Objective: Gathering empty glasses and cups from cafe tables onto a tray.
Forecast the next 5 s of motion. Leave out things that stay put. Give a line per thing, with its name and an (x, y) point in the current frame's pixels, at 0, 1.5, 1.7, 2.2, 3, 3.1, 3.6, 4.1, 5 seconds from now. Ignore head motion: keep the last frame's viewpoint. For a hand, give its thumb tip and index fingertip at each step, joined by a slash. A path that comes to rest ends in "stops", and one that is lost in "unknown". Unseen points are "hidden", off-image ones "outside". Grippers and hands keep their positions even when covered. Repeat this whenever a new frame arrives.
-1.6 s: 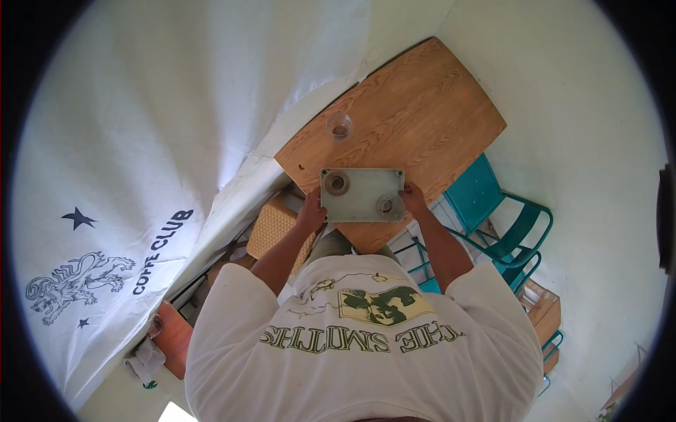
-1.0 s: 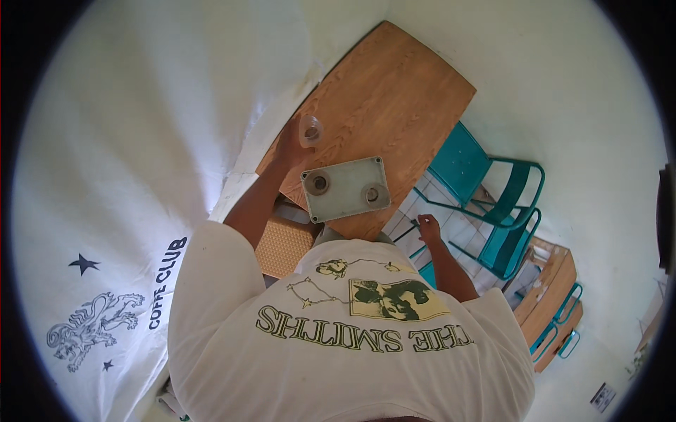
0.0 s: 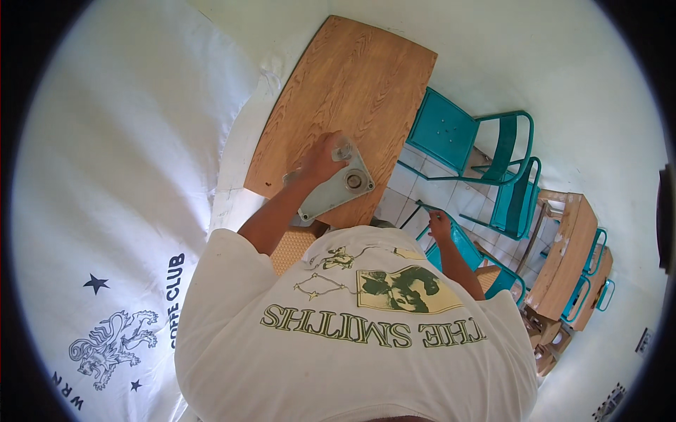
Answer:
clear plastic cup: (341, 151) (342, 159) (343, 157) (344, 157) (350, 160) (350, 160) (353, 160) (357, 161) (372, 164)
brown-stained plastic cup: (299, 180) (299, 180) (299, 180) (299, 180) (299, 180) (299, 180) (299, 181) (300, 178) (298, 194)
clear plastic cup: (356, 180) (356, 180) (356, 180) (356, 180) (356, 180) (356, 180) (359, 184) (360, 185) (373, 202)
left hand: (345, 162)/(340, 132) (341, 173)/(346, 144) (343, 172)/(347, 143) (341, 169)/(347, 141) (290, 209)/(280, 197) (296, 211)/(284, 198) (302, 206)/(295, 194) (298, 203)/(293, 188) (299, 219)/(291, 198)
right hand: (429, 212)/(430, 214) (429, 217)/(430, 219) (428, 215)/(429, 217) (430, 217)/(431, 219) (383, 165)/(384, 161) (374, 166)/(375, 161) (367, 170)/(367, 164) (372, 172)/(372, 165) (386, 178)/(386, 172)

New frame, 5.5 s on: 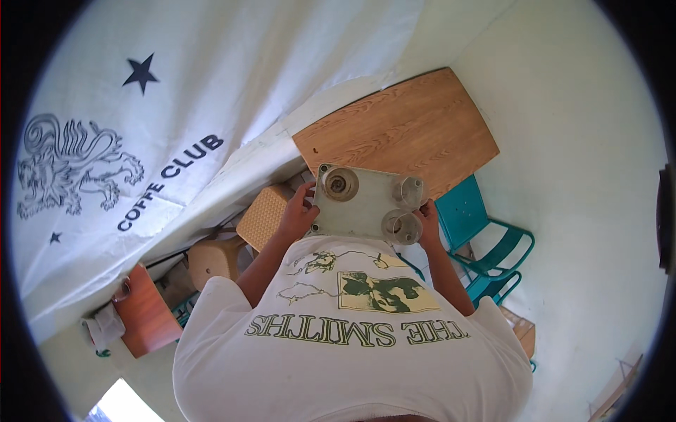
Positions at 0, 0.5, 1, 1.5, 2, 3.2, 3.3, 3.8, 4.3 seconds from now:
gray rectangular tray: (365, 205) (361, 210) (363, 225) (353, 240) (331, 256) (276, 332) (272, 331) (253, 330) (248, 331)
clear plastic cup: (410, 191) (403, 192) (405, 206) (385, 217) (345, 237) (244, 342) (240, 341) (216, 337) (207, 337)
brown-stained plastic cup: (340, 185) (333, 210) (343, 244) (325, 283) (290, 323) (247, 414) (245, 414) (224, 411) (216, 409)
clear plastic cup: (401, 227) (402, 235) (413, 250) (401, 265) (368, 287) (270, 377) (266, 377) (238, 370) (224, 366)
left hand: (316, 208)/(315, 184) (313, 230)/(307, 207) (324, 261)/(313, 239) (318, 292)/(300, 272) (302, 319)/(279, 305) (276, 396)/(257, 394) (274, 396)/(256, 395) (255, 394)/(238, 393) (250, 393)/(235, 393)
right hand: (413, 210)/(416, 205) (410, 211)/(410, 196) (412, 219)/(411, 205) (394, 227)/(390, 214) (361, 242)/(353, 231) (261, 333)/(250, 327) (256, 334)/(245, 328) (232, 329)/(222, 323) (221, 330)/(213, 325)

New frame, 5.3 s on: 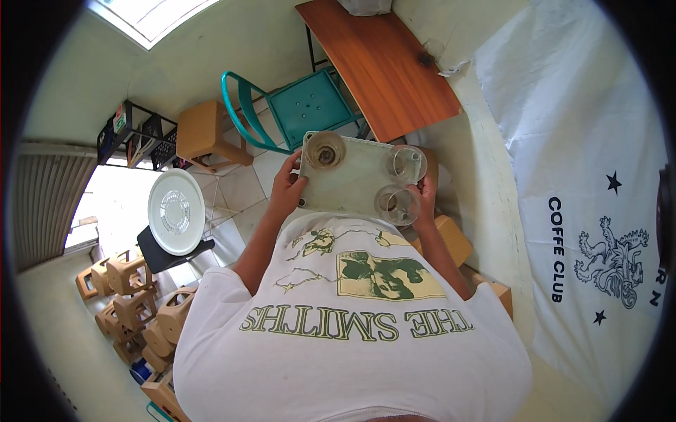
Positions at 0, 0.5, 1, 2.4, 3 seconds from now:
gray rectangular tray: (359, 176) (372, 159) (389, 128) (389, 106) (387, 104)
clear plastic cup: (407, 164) (418, 152) (434, 122) (418, 105) (416, 112)
brown-stained plastic cup: (325, 152) (344, 127) (367, 97) (380, 77) (383, 70)
clear plastic cup: (397, 204) (403, 191) (417, 157) (401, 127) (399, 126)
left hand: (304, 180)/(303, 152) (318, 150)/(322, 124) (343, 114)/(347, 93) (359, 78)/(368, 69) (363, 53)/(368, 46)
right hand: (407, 185)/(412, 172) (414, 175)/(419, 165) (429, 146)/(433, 137) (414, 130)/(422, 126) (424, 132)/(427, 134)

